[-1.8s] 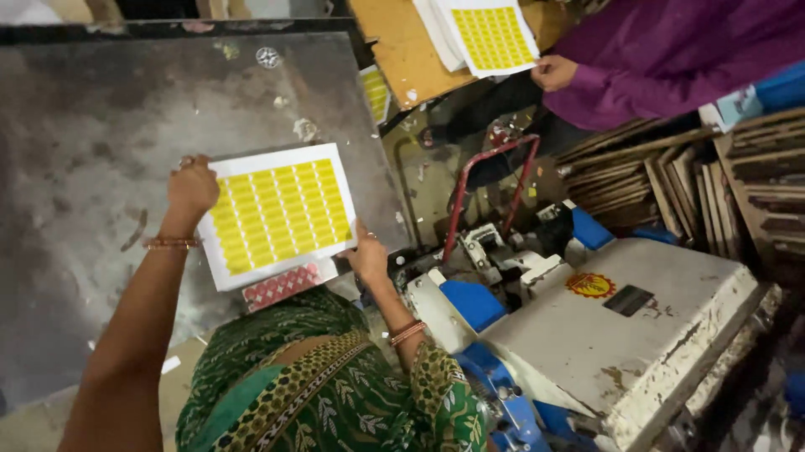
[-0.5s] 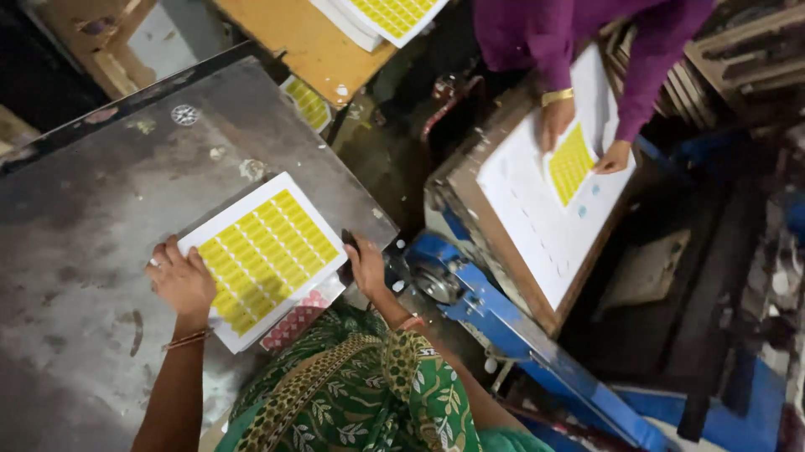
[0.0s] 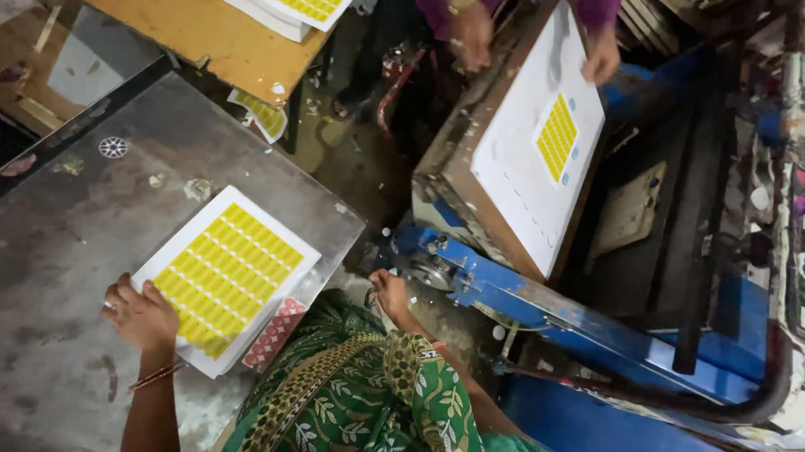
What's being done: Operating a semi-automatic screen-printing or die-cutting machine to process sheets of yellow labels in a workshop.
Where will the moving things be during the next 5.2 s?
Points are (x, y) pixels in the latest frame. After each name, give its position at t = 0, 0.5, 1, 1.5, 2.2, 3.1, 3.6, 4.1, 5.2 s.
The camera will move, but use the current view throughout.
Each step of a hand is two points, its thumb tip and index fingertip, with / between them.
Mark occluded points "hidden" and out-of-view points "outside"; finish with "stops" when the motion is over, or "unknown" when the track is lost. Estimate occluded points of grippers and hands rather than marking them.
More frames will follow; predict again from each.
yellow label sheet: (556, 137) hidden hidden hidden (363, 179) (257, 286) (198, 318) stops
left hand: (148, 284)/(126, 278) (196, 264)/(165, 259) (389, 230)/(388, 212) (365, 236)/(358, 223) (378, 255)/(353, 236) (171, 297)/(166, 289) (320, 261)/(308, 243) (364, 264)/(362, 243) (258, 293)/(255, 286)
right hand: (372, 276)/(371, 279) (404, 269)/(406, 269) (464, 256)/(462, 259) (716, 203)/(699, 201) (381, 240)/(370, 228) (326, 288)/(324, 261) (433, 264)/(431, 260) (638, 185)/(626, 184) (513, 182)/(550, 159)

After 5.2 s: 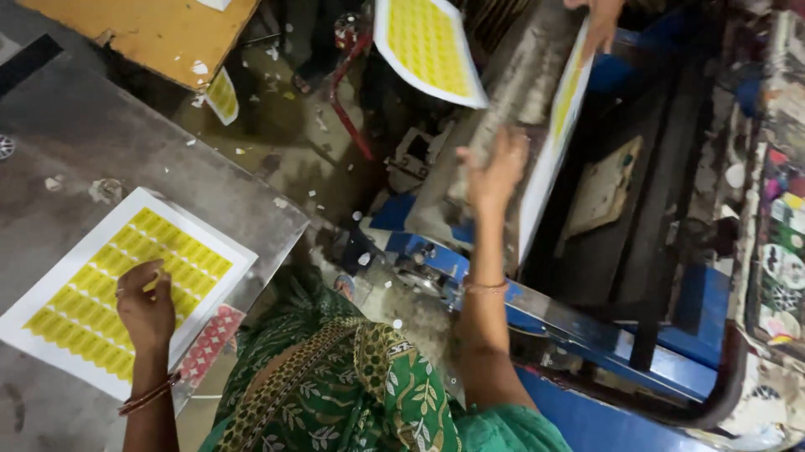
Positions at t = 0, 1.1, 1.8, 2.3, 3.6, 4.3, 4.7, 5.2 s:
yellow label sheet: (428, 48) (195, 240) (143, 290) (120, 305) (120, 305) (120, 305) (120, 305) hidden
yellow label sheet: hidden hidden (234, 216) (234, 216) hidden (324, 166) (181, 237) (159, 295)
left hand: (165, 276)/(160, 268) (138, 270)/(138, 266) (44, 302)/(26, 292) (174, 256)/(142, 232) (469, 326)/(473, 301) (301, 271)/(296, 256) (220, 275)/(141, 262) (57, 318)/(49, 314)
right hand: (460, 153)/(500, 127) (243, 265)/(229, 221) (234, 286)/(220, 239) (148, 271)/(147, 257) (454, 309)/(453, 286) (356, 239)/(357, 199) (232, 276)/(212, 269) (214, 318)/(191, 285)

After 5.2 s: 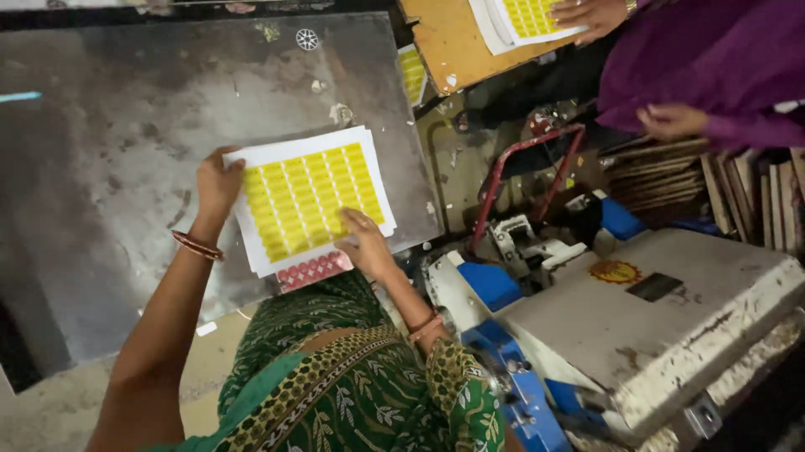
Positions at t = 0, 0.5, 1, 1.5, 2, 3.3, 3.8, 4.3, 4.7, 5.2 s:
yellow label sheet: (311, 197) (297, 189) (237, 196) (237, 196) (237, 196) hidden hidden hidden hidden hidden
yellow label sheet: hidden hidden hidden (525, 190) (365, 200) (261, 215) (261, 215) (261, 215) hidden hidden
yellow label sheet: (538, 15) (538, 15) (538, 15) (538, 15) (538, 15) hidden (632, 290) (447, 212) (279, 230) (292, 221)
left hand: (242, 161)/(238, 155) (233, 139)/(223, 130) (377, 222)/(381, 209) (399, 258)/(405, 236) (312, 207)/(312, 213) (387, 250)/(393, 226) (402, 270)/(406, 252) (387, 250)/(376, 235) (212, 206)/(194, 198) (231, 171)/(225, 164)
right hand: (338, 244)/(344, 209) (369, 245)/(393, 213) (723, 429)/(695, 420) (486, 267)/(521, 243) (345, 269)/(347, 239) (635, 412)/(626, 409) (564, 295)/(598, 299) (387, 270)/(387, 249) (325, 275)/(326, 248) (354, 267)/(371, 233)

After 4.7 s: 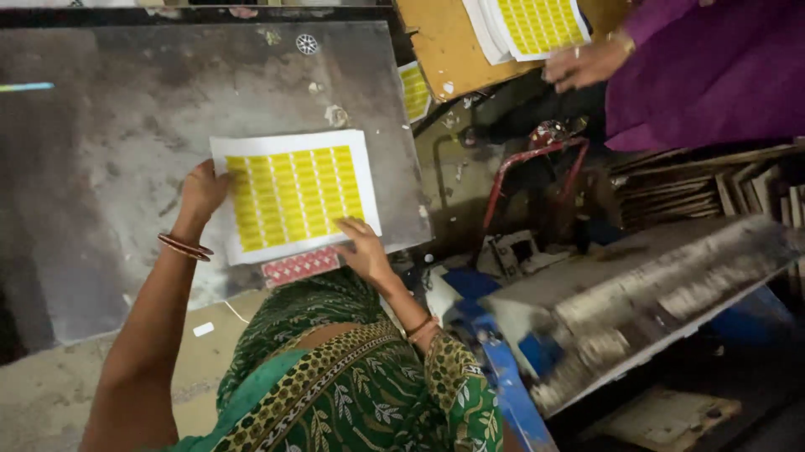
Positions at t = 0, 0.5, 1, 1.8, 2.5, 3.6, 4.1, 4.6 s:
yellow label sheet: hidden hidden hidden (496, 206) (285, 204) (232, 184) stops
yellow label sheet: (541, 23) (541, 23) (541, 23) (541, 23) hidden hidden (605, 293) (405, 178)
left hand: (232, 173)/(216, 164) (252, 144)/(247, 137) (388, 236)/(395, 213) (415, 256)/(419, 240) (222, 167)/(210, 155) (401, 254)/(409, 230) (402, 260)/(410, 242) (356, 226)/(348, 215)
right hand: (337, 247)/(340, 220) (366, 243)/(385, 211) (547, 342)/(538, 342) (477, 280)/(499, 257) (324, 257)/(332, 225) (654, 443)/(632, 431) (555, 295)/(592, 298) (363, 250)/(362, 225)

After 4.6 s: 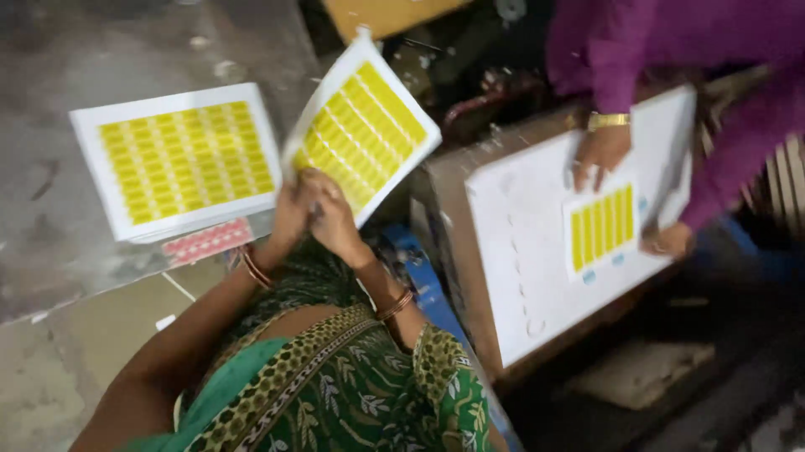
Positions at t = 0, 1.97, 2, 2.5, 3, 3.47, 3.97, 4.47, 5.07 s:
yellow label sheet: (361, 132) (198, 174) (198, 174) (198, 174) hidden hidden hidden hidden hidden
yellow label sheet: (601, 227) (617, 254) (584, 237) (379, 168) (238, 202) (239, 195) (191, 194) stops
yellow label sheet: hidden (681, 197) (681, 197) (681, 197) hidden hidden hidden (594, 259) (331, 201)
left hand: (310, 185)/(302, 175) (378, 230)/(386, 209) (374, 231)/(381, 210) (323, 200)/(320, 188) (147, 173)/(126, 153) (162, 151)/(154, 134) (346, 225)/(348, 200) (355, 240)/(362, 219) (269, 185)/(268, 196)
right hand: (318, 208)/(311, 180) (552, 252)/(587, 258) (530, 247)/(570, 245) (333, 225)/(322, 201) (290, 249)/(295, 214) (315, 245)/(332, 210) (638, 401)/(630, 388) (525, 261)/(560, 260) (296, 254)/(292, 226)

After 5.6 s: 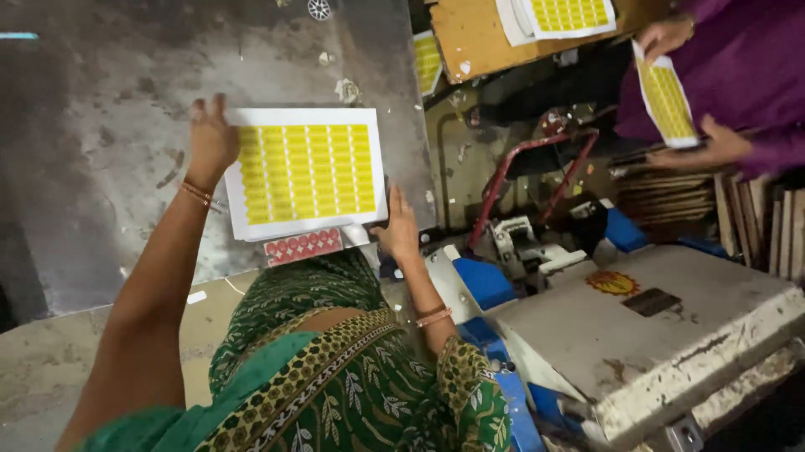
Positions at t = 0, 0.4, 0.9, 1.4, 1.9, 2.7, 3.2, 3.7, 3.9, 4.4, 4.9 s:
yellow label sheet: hidden hidden hidden (639, 253) (462, 190) (319, 182) (344, 184) stops
left hand: (232, 129)/(218, 101) (266, 123)/(260, 102) (427, 216)/(433, 194) (422, 235)/(432, 216) (377, 194)/(375, 187) (247, 126)/(247, 114) (396, 218)/(394, 190) (418, 209)/(418, 233) (384, 185)/(388, 220) (361, 252)/(367, 256) (437, 300)/(426, 294)
right hand: (369, 228)/(388, 188) (394, 242)/(413, 218) outside (544, 273)/(589, 267) (387, 234)/(393, 204) (366, 232)/(394, 200) (407, 237)/(431, 210) (398, 250)/(403, 237) (368, 262)/(375, 238) (361, 247)/(353, 238) (457, 295)/(448, 252)

